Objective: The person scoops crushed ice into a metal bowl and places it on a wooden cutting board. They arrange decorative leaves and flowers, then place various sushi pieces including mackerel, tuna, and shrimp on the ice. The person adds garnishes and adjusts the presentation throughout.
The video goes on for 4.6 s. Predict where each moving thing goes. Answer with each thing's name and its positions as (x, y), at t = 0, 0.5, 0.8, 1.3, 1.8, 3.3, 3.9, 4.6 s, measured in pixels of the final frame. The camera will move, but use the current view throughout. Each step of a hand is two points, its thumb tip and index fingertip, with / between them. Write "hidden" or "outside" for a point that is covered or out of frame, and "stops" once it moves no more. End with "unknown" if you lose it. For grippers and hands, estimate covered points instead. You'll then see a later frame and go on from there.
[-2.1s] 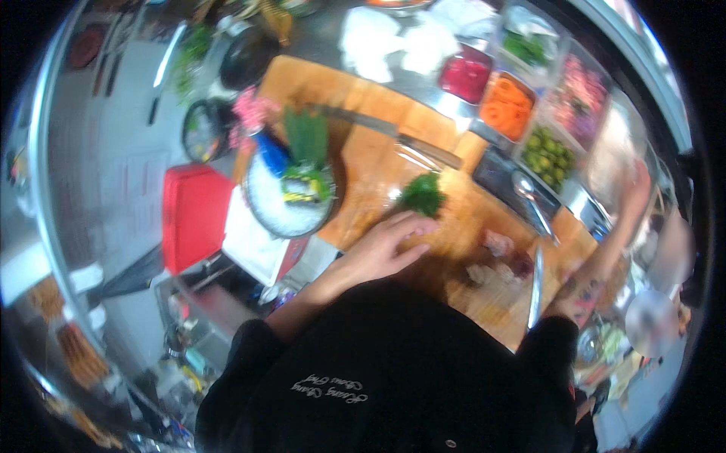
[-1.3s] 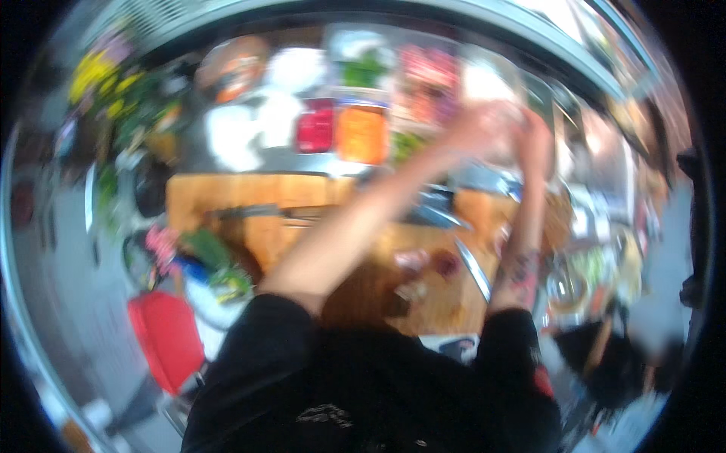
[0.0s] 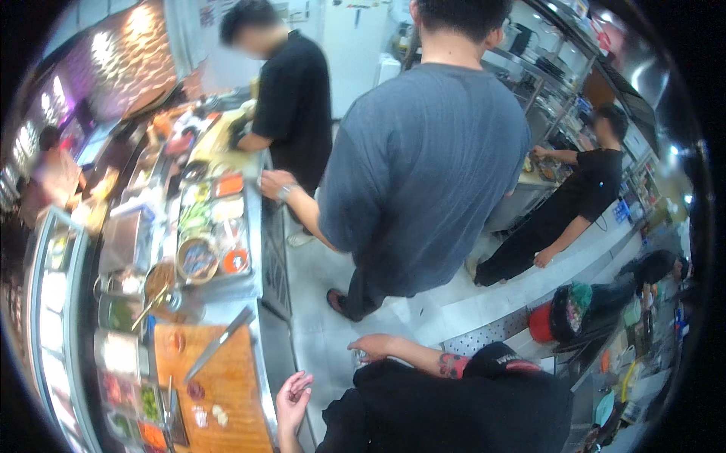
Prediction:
small cream scalloped dish: hidden hidden hidden hidden hidden (484, 11) (500, 308) outside
left hand: (310, 391)/(303, 374) (336, 235)/(336, 224) (333, 187)/(335, 181) (347, 142)/(351, 140) (366, 84)/(368, 82) (400, 66)/(405, 66) (489, 301)/(496, 315) outside
right hand: (361, 363)/(347, 349) (404, 236)/(398, 225) (441, 69)/(439, 67) outside (458, 1)/(458, 2) (489, 24)/(495, 29) (489, 316)/(495, 331) outside

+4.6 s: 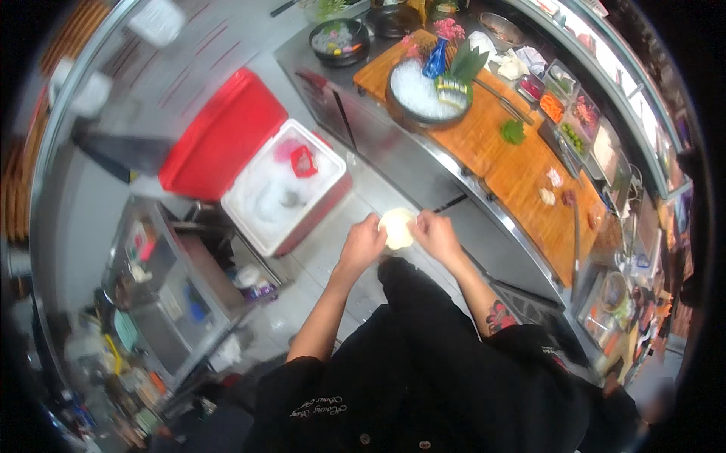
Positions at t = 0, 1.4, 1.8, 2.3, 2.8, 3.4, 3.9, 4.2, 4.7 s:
small cream scalloped dish: (397, 228) (409, 71) stops
tuft of shredded white daikon: hidden hidden hidden hidden hidden (421, 64) (407, 69) stops
left hand: (386, 229)/(377, 229) (397, 83)/(401, 69) (380, 103)/(381, 74) (293, 191)/(291, 189) (310, 160)/(307, 156) (371, 77)/(375, 60) (397, 81)/(399, 68) (400, 78)/(405, 69) (407, 86)/(408, 76)
right hand: (409, 223)/(418, 228) (413, 95)/(408, 111) (496, 131)/(505, 124) (599, 170)/(602, 175) (617, 171)/(618, 174) (430, 72)/(432, 66) (410, 78)/(419, 71) (413, 74)/(417, 67) (417, 79)/(419, 66)

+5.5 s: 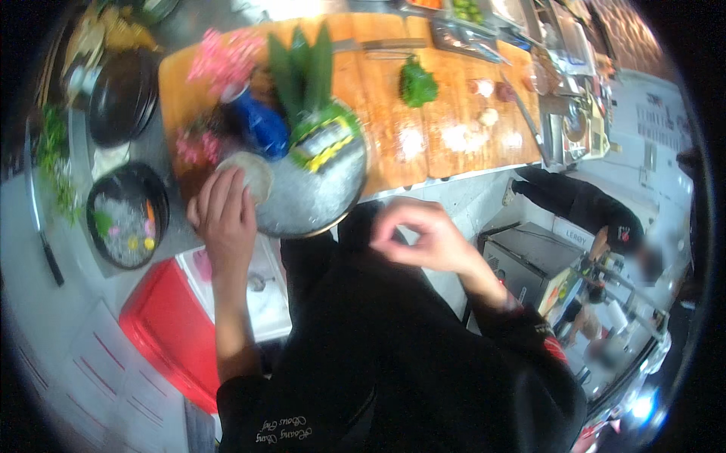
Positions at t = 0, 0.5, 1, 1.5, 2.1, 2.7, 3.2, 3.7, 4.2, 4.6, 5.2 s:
green shiso leaf: hidden (403, 87) (429, 98) (234, 183) (224, 168) stops
dark red tuna rose: (505, 91) (505, 91) (505, 91) (505, 91) (505, 91) (505, 91) (495, 95) (504, 91) (246, 185) (246, 183) (247, 189)
left hand: (245, 192)/(240, 169) (224, 218)/(214, 197) (387, 185)/(357, 139) (239, 198)/(207, 183) (243, 204)/(231, 188) (492, 112)/(507, 88) (482, 97)/(486, 85) (494, 105)/(490, 93) (251, 204)/(229, 176) (258, 210)/(223, 178) (248, 205)/(231, 189)
right hand: (382, 244)/(381, 233) (423, 85)/(428, 85) (434, 106)/(436, 89) (233, 170)/(211, 151) (278, 218)/(259, 197) (505, 126)/(514, 106) (491, 104)/(493, 88) (490, 105)/(488, 80) (264, 188)/(236, 168) (270, 189)/(238, 162) (270, 183)/(253, 167)

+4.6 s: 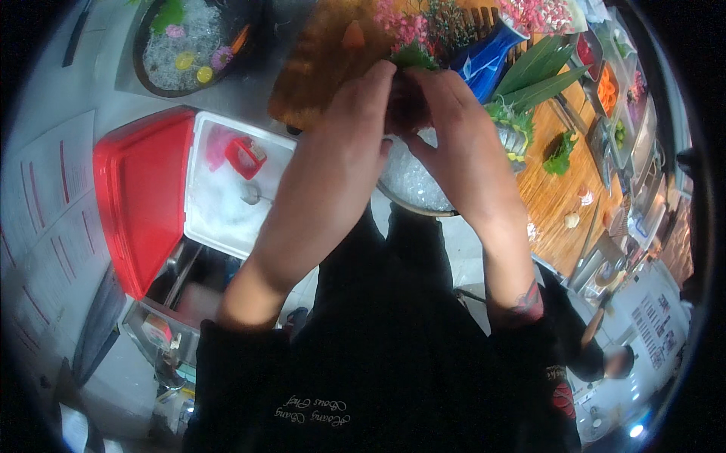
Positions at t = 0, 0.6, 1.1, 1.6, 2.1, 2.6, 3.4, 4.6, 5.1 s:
ball of shredded white daikon: hidden hidden hidden hidden hidden hidden hidden (416, 250) (423, 203)
left hand: (385, 138)/(389, 74) (384, 125)/(387, 93) (382, 130)/(381, 91) (357, 118)/(358, 103) (338, 112)/(339, 97) (313, 119)/(317, 99) (355, 310)/(340, 277) (404, 225)/(432, 209) (438, 207)/(427, 152)
right hand: (414, 129)/(413, 75) (426, 125)/(430, 95) (427, 125)/(433, 95) (438, 142)/(443, 124) (433, 146)/(443, 138) (638, 168)/(638, 166) (642, 131)/(645, 129) (432, 267)/(432, 244) (433, 219)/(432, 191)

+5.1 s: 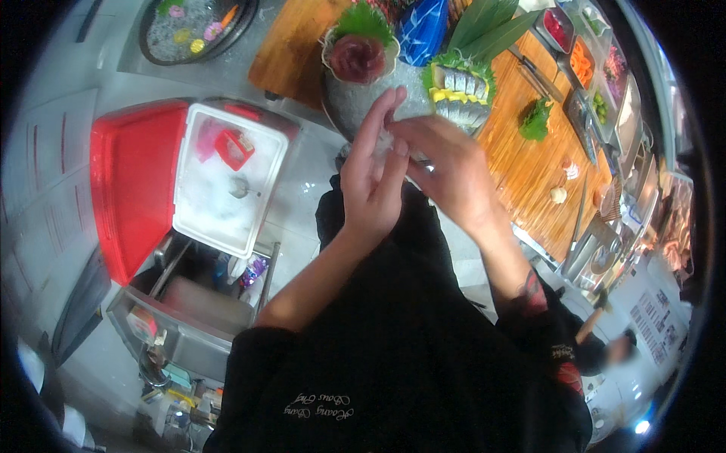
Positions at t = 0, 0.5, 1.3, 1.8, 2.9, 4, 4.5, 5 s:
ball of shredded white daikon: (387, 145) (385, 102) (381, 93) (381, 93) hidden hidden hidden hidden
green shiso leaf: hidden hidden (535, 118) (539, 122) (406, 88) (394, 86) stops
left hand: (401, 145)/(385, 93) (377, 116)/(380, 91) (378, 162)/(386, 136) (462, 216)/(481, 195) (398, 118)/(406, 100) (557, 166)/(567, 153) (557, 166)/(560, 154) (564, 171)/(557, 160)
right hand: (400, 164)/(393, 130) (404, 112)/(392, 89) (540, 132)/(546, 129) (551, 126)/(555, 121) (442, 92)/(446, 61) (558, 175)/(564, 163) stops

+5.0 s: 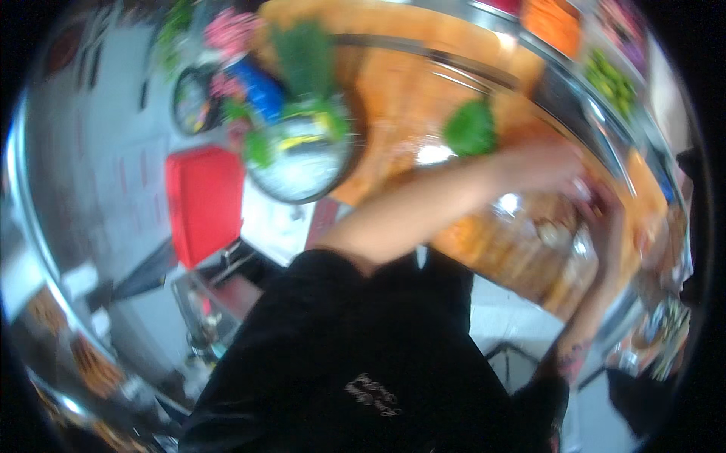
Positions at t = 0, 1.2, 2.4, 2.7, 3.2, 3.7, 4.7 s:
pink and silver striped fish slices: (583, 191) (260, 164) (258, 161) (262, 159) stops
left hand: (575, 198)/(569, 182) (281, 168)/(266, 147) (278, 161)/(267, 145) (274, 164)/(267, 148) (265, 165)/(255, 152) (252, 178)/(241, 160) (261, 268)/(251, 251)
right hand: (577, 202)/(582, 183) (290, 165)/(279, 145) (279, 160)/(266, 146) (283, 160)/(272, 148) (268, 161)/(260, 155) (671, 121)/(674, 118) unknown

